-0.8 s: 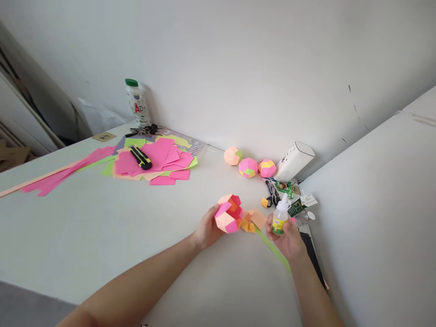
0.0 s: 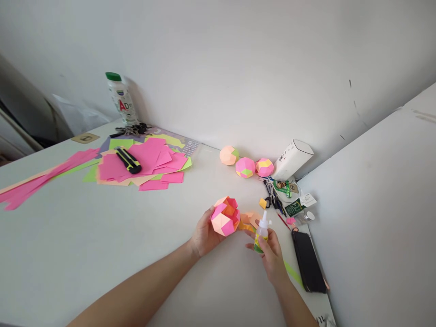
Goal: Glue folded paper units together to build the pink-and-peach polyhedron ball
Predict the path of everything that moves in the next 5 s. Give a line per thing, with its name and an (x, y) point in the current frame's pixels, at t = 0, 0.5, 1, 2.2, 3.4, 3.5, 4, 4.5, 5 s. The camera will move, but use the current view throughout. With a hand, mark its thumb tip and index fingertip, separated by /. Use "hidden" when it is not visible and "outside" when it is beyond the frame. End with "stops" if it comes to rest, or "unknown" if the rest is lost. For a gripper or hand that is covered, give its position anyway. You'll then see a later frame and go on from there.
unfinished pink-and-peach paper ball: (225, 217) (225, 216) (226, 220) (231, 228) (234, 239) (234, 240) (236, 244) stops
small glue bottle with yellow label: (262, 234) (249, 233) (257, 240) (270, 237) (277, 246) stops
left hand: (216, 205)/(231, 203) (216, 205)/(233, 206) (217, 207)/(233, 207) (222, 212)/(238, 215) (227, 220)/(246, 225) (227, 221)/(246, 225) (229, 224)/(247, 228) stops
right hand: (259, 235)/(259, 229) (248, 232)/(247, 229) (256, 242)/(254, 233) (264, 248)/(272, 230) (276, 243)/(271, 241) (276, 243)/(271, 241) (277, 247)/(271, 242) stops

